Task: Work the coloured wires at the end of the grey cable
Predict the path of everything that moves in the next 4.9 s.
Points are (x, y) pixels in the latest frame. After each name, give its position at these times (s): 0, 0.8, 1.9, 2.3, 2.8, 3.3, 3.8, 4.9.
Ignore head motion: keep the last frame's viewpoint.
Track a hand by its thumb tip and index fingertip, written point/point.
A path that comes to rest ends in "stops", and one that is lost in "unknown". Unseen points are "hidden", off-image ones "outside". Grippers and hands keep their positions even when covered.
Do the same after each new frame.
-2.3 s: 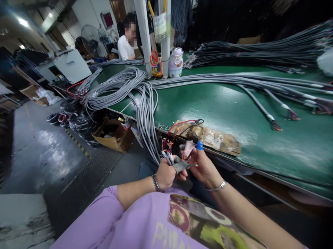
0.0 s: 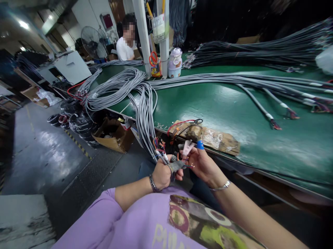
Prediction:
left hand: (184, 160)/(179, 167) (181, 155)/(178, 162) (189, 171)/(183, 176) (187, 166)/(182, 173) (179, 163)/(177, 169) (178, 162)/(176, 171) (177, 161)/(173, 168) (186, 158)/(184, 164)
right hand: (198, 140)/(183, 149) (191, 143)/(187, 148) (185, 162)/(186, 166) (185, 165)/(186, 166) (183, 157)/(182, 164) (178, 162)/(181, 166) (180, 161)/(177, 162) (194, 142)/(186, 152)

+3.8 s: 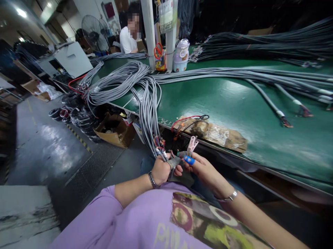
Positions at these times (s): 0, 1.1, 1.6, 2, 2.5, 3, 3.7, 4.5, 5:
left hand: (182, 158)/(177, 164) (192, 154)/(189, 160) (194, 157)/(189, 163) (192, 156)/(188, 162) (191, 154)/(188, 161) (188, 157)/(185, 163) (191, 154)/(187, 161) (188, 153)/(186, 160) (188, 151)/(185, 159)
right hand: (184, 157)/(181, 158) (200, 138)/(191, 148) (203, 136)/(188, 143) (199, 138)/(191, 144) (198, 138)/(188, 146) (197, 140)/(190, 144) (198, 137)/(189, 142) (198, 138)/(190, 142) (200, 138)/(186, 141)

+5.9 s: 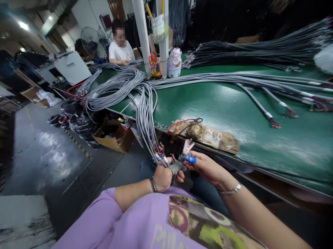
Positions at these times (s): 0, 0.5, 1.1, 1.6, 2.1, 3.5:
left hand: (182, 161)/(181, 168) (187, 164)/(183, 170) (181, 162)/(179, 167) (180, 157)/(179, 163) (191, 158)/(188, 165) (179, 157)/(178, 163)
right hand: (187, 157)/(184, 161) (189, 158)/(186, 161) (180, 160)/(184, 164) (194, 146)/(189, 154) unknown

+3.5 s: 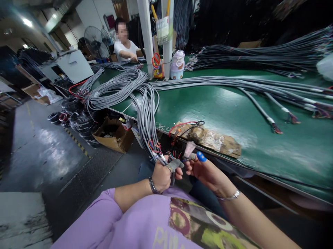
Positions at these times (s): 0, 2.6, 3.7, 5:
bundle of grey cables with coloured wire ends: (147, 125) (147, 129) (141, 138) (149, 124)
left hand: (181, 159)/(179, 165) (176, 168)/(180, 171) (171, 176)/(171, 179) (187, 170)/(178, 176)
right hand: (195, 154)/(190, 161) (210, 201)/(209, 202) (177, 172)/(179, 173) (183, 166)/(187, 171)

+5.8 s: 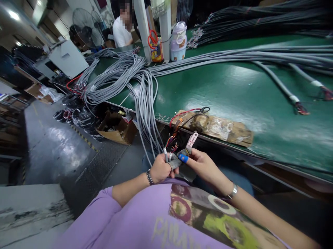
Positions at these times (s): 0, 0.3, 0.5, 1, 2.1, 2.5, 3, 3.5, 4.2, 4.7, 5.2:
left hand: (185, 160)/(177, 168) (181, 156)/(177, 165) (183, 158)/(177, 167) (185, 160)/(178, 169) (188, 152)/(183, 159) (191, 155)/(184, 161) (187, 155)/(183, 162) (190, 152)/(186, 161) (184, 151)/(183, 158) (187, 151)/(184, 159) (185, 156)/(181, 165)
right hand: (179, 156)/(182, 158) (180, 154)/(183, 159) (180, 154)/(180, 156) (181, 153)/(182, 155) (199, 135)/(192, 146) (199, 130)/(189, 141) (196, 135)/(187, 140) (195, 133)/(188, 139) (197, 135)/(191, 142) (197, 133)/(190, 137) (198, 145)/(187, 152)

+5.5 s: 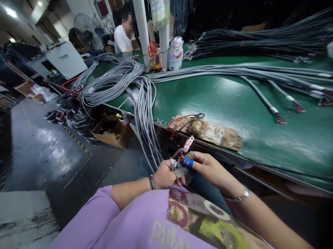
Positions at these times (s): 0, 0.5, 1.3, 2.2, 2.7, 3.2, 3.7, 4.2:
left hand: (192, 171)/(182, 179) (183, 159)/(180, 170) (176, 155)/(173, 162) (186, 157)/(180, 162) (184, 161)/(179, 166) (184, 155)/(180, 162) (183, 159)/(179, 166) (190, 167)/(183, 179)
right hand: (182, 163)/(184, 166) (185, 161)/(185, 163) (184, 160)/(189, 168) (194, 137)/(184, 145) (199, 137)/(187, 146) (193, 139)/(186, 144) (193, 143)/(185, 153) (183, 156)/(183, 162)

